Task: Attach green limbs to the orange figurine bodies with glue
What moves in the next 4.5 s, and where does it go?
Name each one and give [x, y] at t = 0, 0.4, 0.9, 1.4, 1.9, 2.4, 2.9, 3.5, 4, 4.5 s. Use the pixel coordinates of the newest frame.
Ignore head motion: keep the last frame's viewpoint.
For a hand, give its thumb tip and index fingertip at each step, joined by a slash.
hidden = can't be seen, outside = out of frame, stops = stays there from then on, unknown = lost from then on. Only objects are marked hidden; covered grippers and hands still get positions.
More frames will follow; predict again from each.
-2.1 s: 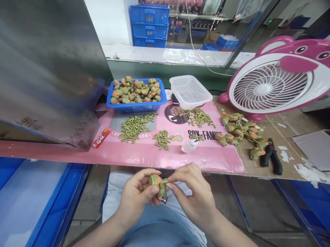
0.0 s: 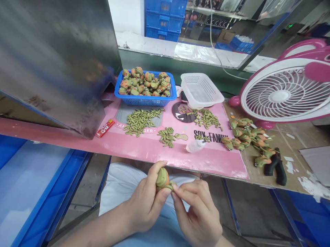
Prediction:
orange and green figurine: [162, 180] [161, 176] [175, 182] [231, 150] stops
orange and green figurine: hidden hidden hidden hidden hidden [160, 137] [161, 161] [162, 165] stops
translucent glue bottle: [195, 145] [195, 145] [195, 145] [195, 145] [195, 146] [229, 152] [256, 166] hidden hidden [246, 162]
small green limb: [170, 187] [169, 177] [183, 187] hidden hidden hidden hidden hidden hidden hidden
left hand: [167, 186]/[170, 162] [164, 167]/[169, 170] [167, 165]/[183, 169] unknown
right hand: [176, 190]/[172, 189] [179, 186]/[176, 168] [173, 187]/[172, 175] [223, 148]/[233, 142] [190, 147]/[190, 143] [216, 156]/[220, 148] [250, 203]/[229, 162] [239, 202]/[231, 167] [239, 201]/[232, 167] unknown

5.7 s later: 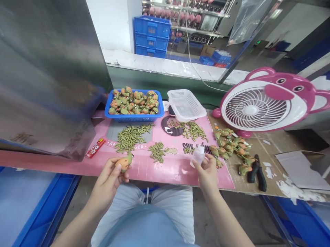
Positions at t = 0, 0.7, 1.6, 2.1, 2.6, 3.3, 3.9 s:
orange and green figurine: [124, 163] [131, 179] [148, 200] [149, 200] [114, 180] [112, 189] [111, 188]
small green limb: hidden hidden [156, 197] [155, 197] [120, 173] [117, 180] [115, 179]
left hand: [122, 164]/[124, 162] [128, 180]/[131, 176] [149, 192]/[152, 199] [149, 189]/[152, 198] [114, 175]/[118, 176] [111, 181]/[114, 184] [110, 181]/[114, 184]
right hand: [193, 159]/[201, 157] [168, 150]/[166, 151] [156, 196]/[159, 195] [152, 198]/[155, 198] [151, 202]/[144, 202] [152, 210]/[154, 210] [149, 205]/[150, 203]

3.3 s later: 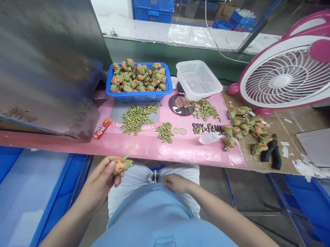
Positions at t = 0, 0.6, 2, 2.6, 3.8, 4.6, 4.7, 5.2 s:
orange and green figurine: [121, 166] [120, 165] [164, 168] [158, 161] [159, 174] stops
translucent glue bottle: [210, 138] [210, 138] [210, 138] [210, 138] hidden [221, 207] [221, 207] [221, 210]
small green limb: [125, 158] [123, 157] [168, 165] [162, 150] [169, 166] stops
left hand: [119, 159]/[123, 162] [118, 159]/[122, 162] [155, 161]/[161, 166] [156, 155]/[158, 154] [152, 163]/[163, 168] [152, 165]/[162, 168] stops
right hand: [160, 185]/[162, 184] [157, 181]/[158, 179] [171, 168]/[171, 164] [207, 142]/[218, 140] unknown

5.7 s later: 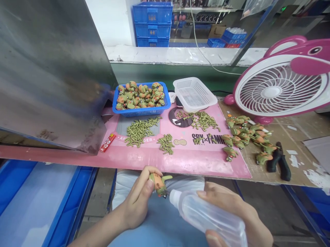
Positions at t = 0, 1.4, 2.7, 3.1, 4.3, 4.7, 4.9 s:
orange and green figurine: [158, 185] [157, 182] hidden [153, 170] [166, 177] [167, 179] [167, 179]
translucent glue bottle: [208, 216] [202, 211] [192, 150] stops
small green limb: [167, 178] [166, 176] hidden [159, 163] hidden hidden hidden
right hand: [212, 231]/[202, 199] [200, 219]/[194, 197] [212, 146]/[214, 140] [215, 136]/[215, 137] [181, 176]/[175, 179] [184, 181]/[176, 184] [184, 183]/[175, 184]

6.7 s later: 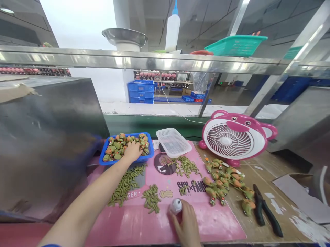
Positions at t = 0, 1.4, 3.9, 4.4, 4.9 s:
translucent glue bottle: [176, 207] hidden hidden hidden outside
left hand: [144, 147]/[142, 143] [82, 130]/[88, 124] outside outside/[144, 246] outside

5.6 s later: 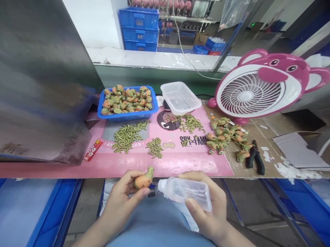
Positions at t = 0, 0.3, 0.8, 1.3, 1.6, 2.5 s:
orange and green figurine: [144, 180] [126, 165] [119, 167] [127, 173] [132, 176] [148, 188]
translucent glue bottle: [186, 191] [184, 169] [189, 152] stops
small green limb: hidden hidden hidden hidden [160, 153] [159, 198]
left hand: [149, 188]/[145, 177] [131, 167]/[125, 164] [124, 167]/[119, 165] [131, 176]/[127, 170] [136, 180]/[130, 174] [153, 198]/[150, 183]
right hand: [182, 196]/[180, 181] [184, 173]/[184, 169] [184, 159]/[195, 151] [163, 155]/[159, 153] [162, 155]/[159, 155] [154, 204]/[160, 203]

